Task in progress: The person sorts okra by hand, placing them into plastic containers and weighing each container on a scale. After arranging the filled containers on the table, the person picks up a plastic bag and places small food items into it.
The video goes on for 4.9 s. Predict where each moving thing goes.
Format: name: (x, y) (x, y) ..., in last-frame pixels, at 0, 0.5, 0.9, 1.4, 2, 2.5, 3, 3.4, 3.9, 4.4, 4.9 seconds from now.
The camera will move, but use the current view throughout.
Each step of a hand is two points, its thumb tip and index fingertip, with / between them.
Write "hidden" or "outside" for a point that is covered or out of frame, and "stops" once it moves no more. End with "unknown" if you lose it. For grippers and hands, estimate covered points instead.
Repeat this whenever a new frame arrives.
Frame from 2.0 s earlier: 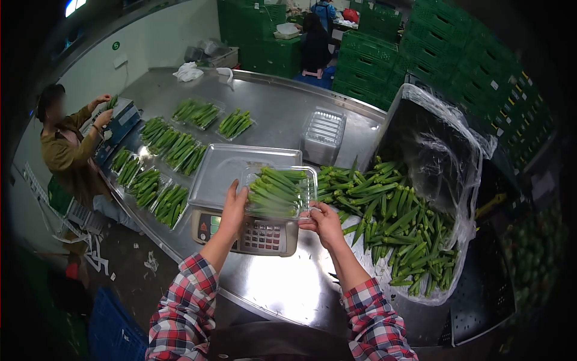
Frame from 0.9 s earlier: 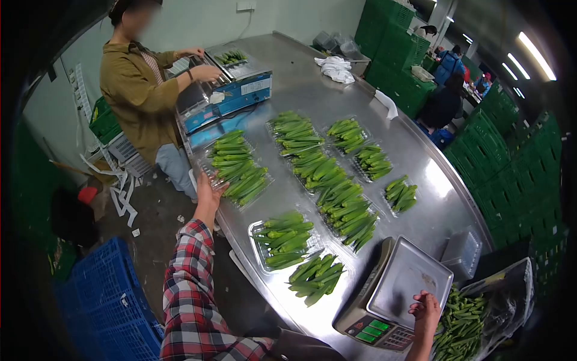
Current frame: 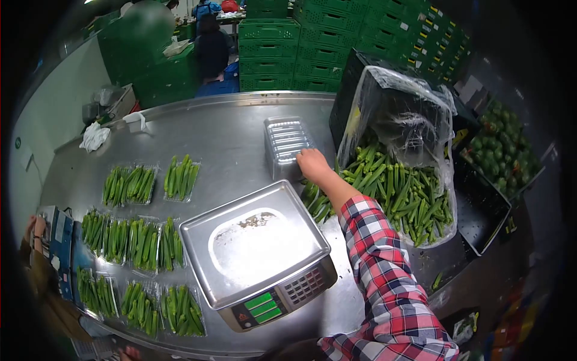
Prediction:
clear plastic tray: (288, 142) (314, 153) (380, 309) (380, 290) (370, 290) stops
left hand: (119, 350)/(118, 347) (195, 345)/(179, 334) (365, 326)/(374, 314) (403, 297)/(402, 292) (424, 242)/(421, 238) (420, 236)/(416, 234) (414, 235)/(412, 233) (418, 241)/(416, 241) (419, 235)/(416, 230) (418, 229)/(416, 224) (422, 244)/(415, 234)
right hand: (305, 163)/(300, 160) (346, 193)/(345, 188) (402, 308)/(399, 304) (433, 220)/(432, 222) (426, 218)/(427, 220) (424, 214)/(425, 220) (418, 209)/(418, 204) (460, 218)/(457, 217) (433, 215)/(435, 211) (434, 203)/(437, 201) (428, 202)/(430, 200)

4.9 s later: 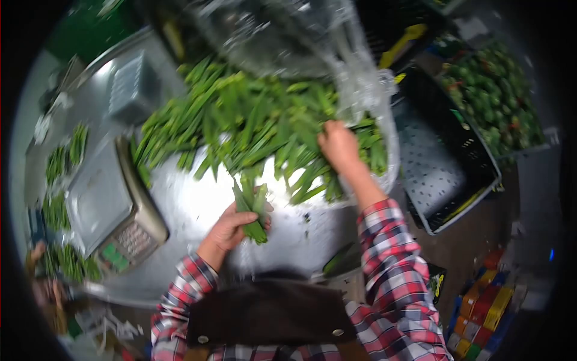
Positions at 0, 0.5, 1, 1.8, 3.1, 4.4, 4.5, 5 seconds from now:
handful of okra pods: (252, 212) (219, 275) (216, 273) (202, 253) stops
handful of okra pods: hidden hidden hidden (252, 203) (243, 215) (242, 205) (245, 205) (211, 260)
left hand: (254, 218)/(261, 194) (209, 289)/(209, 266) (211, 276)/(205, 261) (261, 195)/(267, 185) (245, 214)/(254, 202) (251, 205)/(252, 188) (253, 206)/(255, 189) (206, 269)/(209, 245)
right hand: (323, 136)/(330, 131) (261, 238)/(261, 230) (310, 159)/(318, 153) (306, 147)/(314, 146) (258, 232)/(262, 226) (264, 191)/(270, 180) (262, 176)/(274, 167) (274, 194)/(280, 186)

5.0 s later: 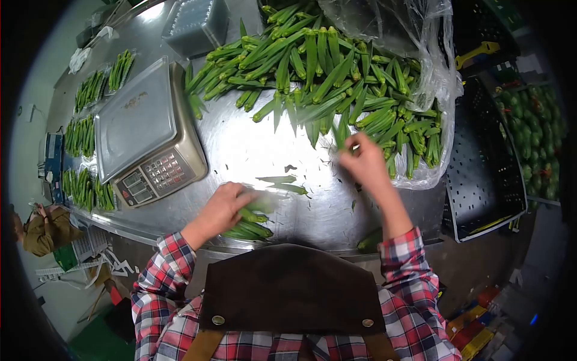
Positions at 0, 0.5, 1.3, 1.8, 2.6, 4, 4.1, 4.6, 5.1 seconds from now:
clear plastic tray: (248, 217) (250, 218) (260, 205) (260, 205) (257, 217) (251, 218) (240, 213) (143, 129) (118, 135)
handful of okra pods: hidden hidden (326, 177) (326, 174) (262, 210) hidden hidden hidden hidden
left hand: (243, 217)/(256, 191) (232, 230)/(226, 204) (336, 189)/(335, 169) (339, 179)/(341, 160) (242, 222)/(245, 205) (213, 222)/(209, 200) (202, 221)/(195, 196) (125, 180)/(117, 168) (200, 233)/(203, 222)
right hand: (341, 152)/(348, 146) (275, 230)/(274, 218) (355, 173)/(355, 162) (374, 161)/(369, 154) (394, 138)/(393, 132) (290, 228)/(293, 224) (287, 219)/(289, 216) (178, 120)/(187, 115) (143, 142)/(146, 132)

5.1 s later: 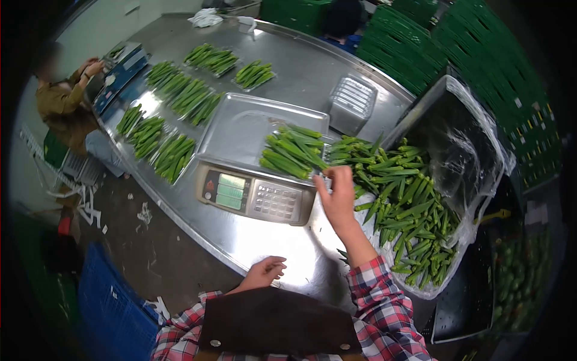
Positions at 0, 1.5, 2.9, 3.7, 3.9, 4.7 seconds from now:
clear plastic tray: (294, 151) (208, 143) (129, 118) (129, 118) (129, 118) hidden
clear plastic tray: (354, 96) (354, 96) (354, 96) (353, 96) (352, 98) (357, 292)
left hand: (280, 267)/(283, 260) (183, 140)/(203, 145) (112, 128)/(115, 130) (131, 224)/(136, 221) (144, 209)/(149, 203) (300, 288)/(313, 283)
right hand: (318, 179)/(328, 175) (265, 161)/(266, 162) (342, 111)/(345, 101) (354, 120)/(355, 117) (365, 123)/(369, 121) (386, 298)/(390, 296)

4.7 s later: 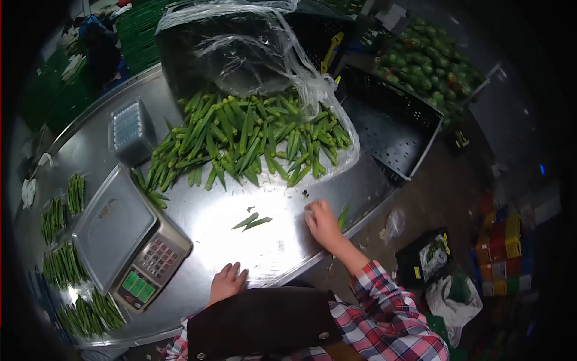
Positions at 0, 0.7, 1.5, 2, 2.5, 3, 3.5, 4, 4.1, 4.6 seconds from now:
clear plastic tray: (284, 236) (256, 226) (256, 226) (256, 226) (256, 226) (256, 226) (256, 226) (256, 226) (256, 226) (249, 259)
handful of okra pods: hidden (287, 185) (270, 213) (272, 218) (276, 220) (264, 213) (258, 210) (249, 225) (251, 242) (249, 266)
green okra pod: hidden hidden (285, 155) (350, 118) hidden hidden hidden hidden hidden hidden
green okra pod: hidden hidden hidden hidden hidden hidden (271, 137) (269, 155) (270, 155) (276, 204)
left hand: (244, 286)/(246, 272) (281, 181)/(281, 176) (274, 193)/(273, 188) (275, 196)/(277, 192) (275, 193)/(281, 189) (259, 192)/(260, 188) (245, 191)/(254, 183) (261, 219)/(256, 199) (261, 241)/(257, 216) (253, 278)/(237, 249)
right hand: (307, 214)/(308, 210) (297, 166)/(301, 166) (288, 156)/(293, 152) (352, 124)/(348, 124) (307, 177)/(308, 170) (281, 170)/(289, 170) (273, 153)/(280, 155) (273, 164)/(282, 161) (273, 165)/(281, 161) (285, 213)/(286, 212)

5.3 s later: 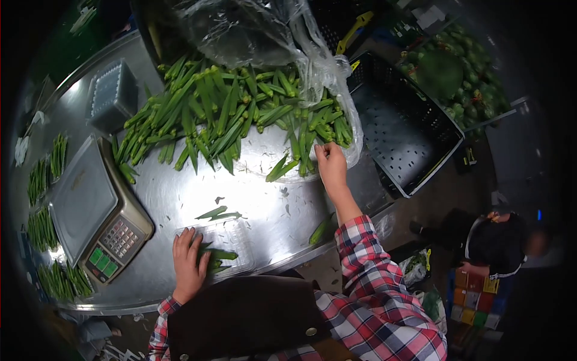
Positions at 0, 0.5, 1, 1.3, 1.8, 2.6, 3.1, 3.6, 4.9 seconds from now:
clear plastic tray: (216, 248) (212, 250) (208, 252) (205, 253) (205, 253) (205, 253) (205, 253) (205, 253) (212, 250)
handful of okra pods: (215, 258) (206, 258) (197, 257) (192, 256) (192, 256) (192, 256) (192, 256) hidden (210, 264)
handful of okra pods: hidden hidden (258, 224) (232, 232) (229, 231) (237, 230) (213, 239) (217, 258) (208, 247)
green okra pod: hidden hidden hidden hidden hidden hidden hidden (257, 207) (219, 229)
left hand: (208, 255)/(201, 237) (243, 244)/(241, 230) (262, 217)/(266, 209) (233, 228)/(238, 222) (231, 219)/(240, 211) (225, 221)/(232, 207) (224, 249)/(210, 230) (216, 268)/(206, 245) (180, 265)/(166, 254)
right hand: (311, 152)/(318, 152) (303, 162)/(306, 160) (278, 236)/(276, 233) (309, 182)/(312, 183) (300, 180)/(306, 182) (271, 177)/(276, 180) (310, 161)/(318, 158) (266, 211)/(265, 206) (237, 237)/(240, 228)

